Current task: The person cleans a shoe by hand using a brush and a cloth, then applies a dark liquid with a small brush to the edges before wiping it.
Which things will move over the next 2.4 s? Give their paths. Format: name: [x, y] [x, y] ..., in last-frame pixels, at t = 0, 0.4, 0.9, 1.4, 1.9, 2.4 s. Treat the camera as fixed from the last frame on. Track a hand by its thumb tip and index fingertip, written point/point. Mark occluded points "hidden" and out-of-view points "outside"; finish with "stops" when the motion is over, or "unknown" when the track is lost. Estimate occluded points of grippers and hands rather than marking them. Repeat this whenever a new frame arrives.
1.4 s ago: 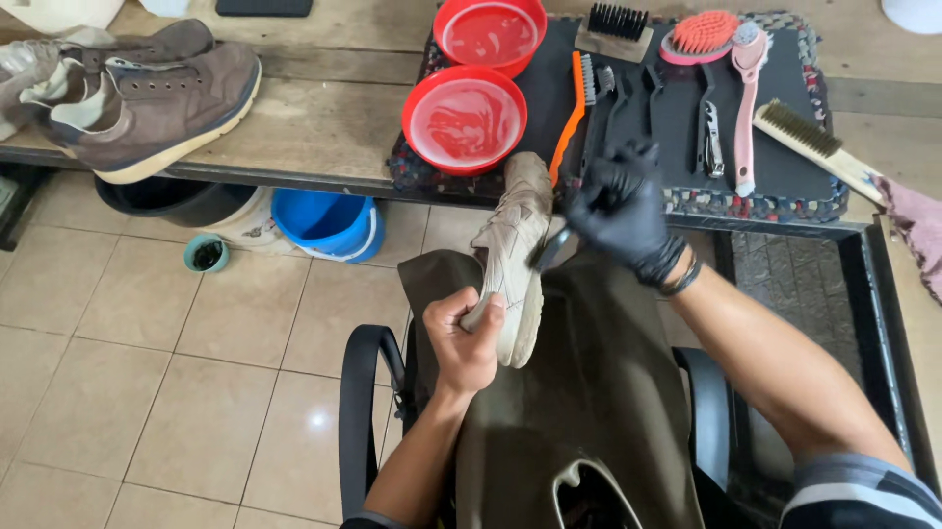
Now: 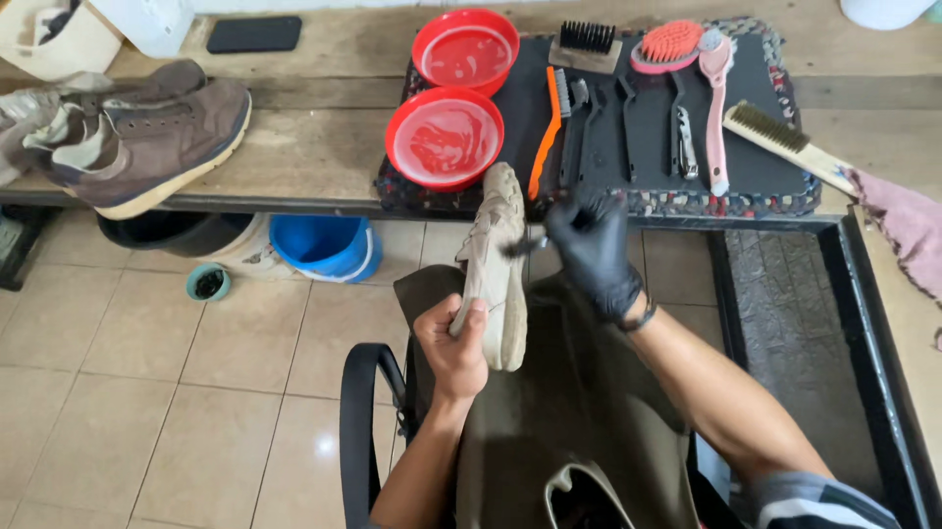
beige sneaker: [496, 269] [498, 271] [512, 265] [533, 276] [557, 295] [554, 284]
small black brush: [536, 241] [659, 94] [683, 125] stops
pink cloth: [908, 229] [908, 229] outside [907, 328] [661, 292] [625, 330]
left hand: [479, 304]/[463, 344] [478, 307]/[449, 346] [495, 306]/[456, 343] [526, 337]/[477, 375] [565, 365]/[506, 391] [559, 353]/[503, 378]
right hand: [553, 209]/[561, 227] [671, 126]/[671, 94] [938, 263]/outside outside [614, 298]/[611, 255] [601, 316]/[593, 304]

